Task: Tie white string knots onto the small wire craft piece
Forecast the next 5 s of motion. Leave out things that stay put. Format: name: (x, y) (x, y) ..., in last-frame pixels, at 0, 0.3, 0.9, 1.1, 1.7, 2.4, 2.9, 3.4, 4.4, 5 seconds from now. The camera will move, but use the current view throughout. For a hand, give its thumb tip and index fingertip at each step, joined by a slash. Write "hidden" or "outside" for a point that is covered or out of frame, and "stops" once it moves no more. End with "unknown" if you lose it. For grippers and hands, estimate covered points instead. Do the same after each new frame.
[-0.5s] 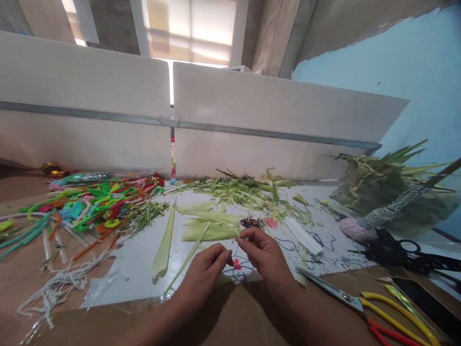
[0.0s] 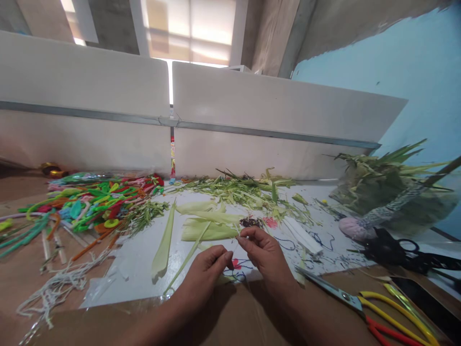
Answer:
thin pale string strand: (236, 247) (236, 246) (223, 239) (221, 236) (185, 227) (228, 248) (229, 247) (228, 242) (229, 248) (228, 247)
left hand: (234, 251)/(231, 271) (238, 257)/(234, 260) (211, 228)/(206, 237) (201, 223)/(199, 232) (184, 209)/(181, 217) (229, 245)/(222, 252) (228, 243)/(226, 246) (228, 243)/(220, 250) (229, 246)/(226, 252) (228, 245)/(224, 251)
right hand: (238, 236)/(239, 240) (237, 237)/(239, 242) (240, 236)/(240, 235) (242, 237)/(241, 238) (244, 258)/(237, 258) (232, 246)/(232, 248) (232, 244)/(234, 250) (234, 239)/(231, 241) (233, 247)/(233, 250) (231, 246)/(230, 246)

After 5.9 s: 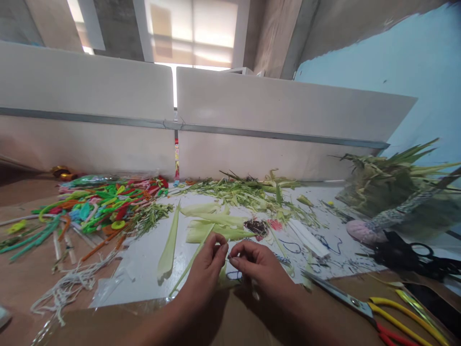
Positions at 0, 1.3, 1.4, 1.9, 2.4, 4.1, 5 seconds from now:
thin pale string strand: (228, 254) (228, 239) (223, 236) (197, 225) (240, 250) hidden hidden
left hand: (229, 244)/(227, 251) (216, 231)/(211, 240) (205, 224)/(203, 234) (194, 214)/(190, 221) (246, 254)/(237, 261) (78, 251)/(89, 250) (223, 253)/(221, 264)
right hand: (230, 258)/(232, 258) (243, 238)/(241, 240) (244, 237)/(244, 239) (245, 236)/(244, 239) (245, 239)/(239, 242) (245, 241)/(244, 242) (260, 243)/(256, 244)

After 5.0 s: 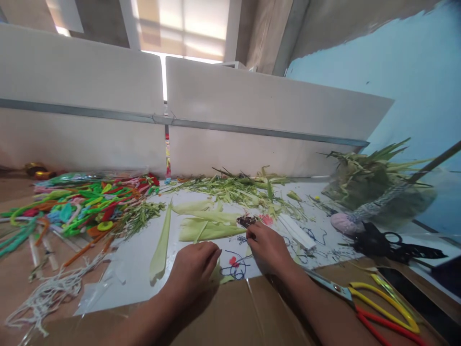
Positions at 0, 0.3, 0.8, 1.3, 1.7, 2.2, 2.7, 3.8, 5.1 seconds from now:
left hand: (216, 251)/(214, 262) (217, 251)/(215, 262) (221, 258)/(219, 266) (222, 259)/(217, 270) (222, 259)/(216, 271) (221, 259)/(217, 269) (220, 259)/(222, 262) (219, 257)/(221, 262) (222, 255)/(224, 257)
right hand: (253, 238)/(248, 240) (251, 237)/(247, 238) (250, 240)/(246, 241) (249, 236)/(247, 238) (249, 235)/(246, 235) (249, 236)/(244, 237) (246, 235)/(242, 236) (236, 255)/(228, 256) (232, 259)/(226, 259)

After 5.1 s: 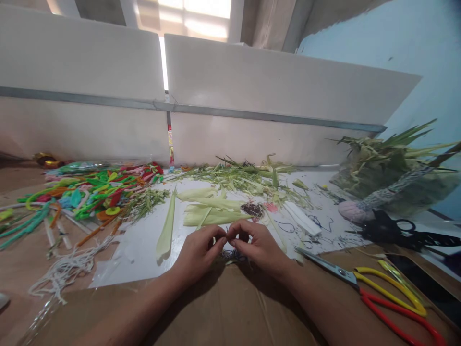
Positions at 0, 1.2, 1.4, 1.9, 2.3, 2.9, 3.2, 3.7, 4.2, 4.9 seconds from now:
thin pale string strand: (228, 239) (224, 235) (223, 234) (208, 224) (214, 230) (229, 240) (229, 236) stops
left hand: (225, 238)/(227, 241) (218, 230)/(217, 236) (218, 229)/(217, 235) (199, 212)/(197, 219) (215, 223)/(209, 228) (227, 241)/(226, 247) (227, 235)/(225, 243) stops
right hand: (234, 242)/(229, 241) (239, 246)/(231, 245) (239, 245)/(230, 246) (263, 221)/(260, 221) (260, 216)/(253, 212) (232, 235)/(232, 240) (234, 234)/(233, 236) (234, 234)/(231, 234) (233, 235)/(232, 237) (233, 235)/(230, 238)

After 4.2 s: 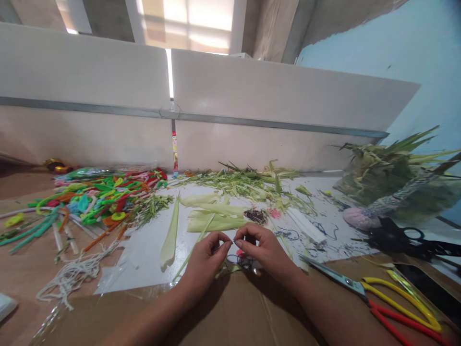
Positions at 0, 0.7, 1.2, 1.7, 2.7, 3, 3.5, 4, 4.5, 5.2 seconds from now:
left hand: (230, 242)/(231, 248) (232, 241)/(231, 249) (230, 240)/(229, 247) (231, 242)/(232, 249) (231, 241)/(231, 252) (231, 242)/(231, 251) (230, 241)/(230, 248) (226, 238)/(225, 245) (230, 239)/(229, 246) (222, 234)/(221, 240)

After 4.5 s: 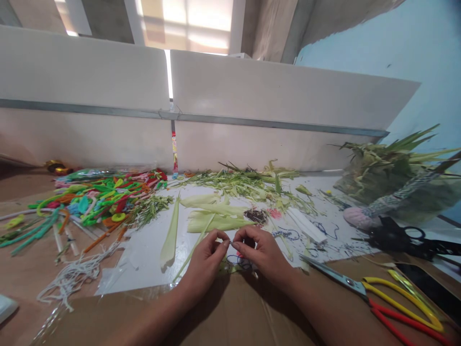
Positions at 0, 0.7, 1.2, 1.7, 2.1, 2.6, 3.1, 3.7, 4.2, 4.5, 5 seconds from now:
thin pale string strand: (231, 242) (226, 245) (230, 240) (235, 243) (237, 241) (237, 241) (207, 228) hidden hidden hidden hidden
left hand: (230, 240)/(229, 246) (222, 235)/(221, 240) (229, 240)/(229, 247) (234, 244)/(233, 259) (236, 246)/(231, 257) (237, 246)/(234, 255) (208, 219)/(205, 229) (118, 241)/(110, 248) (81, 256)/(87, 252) (141, 223)/(149, 216) (225, 245)/(232, 245)
right hand: (235, 243)/(235, 247) (235, 243)/(239, 245) (232, 243)/(234, 247) (237, 234)/(239, 239) (238, 231)/(240, 235) (237, 233)/(240, 238) (235, 245)/(238, 253) (234, 246)/(237, 251) (234, 249)/(237, 252) (232, 249)/(233, 256) (232, 245)/(231, 243)

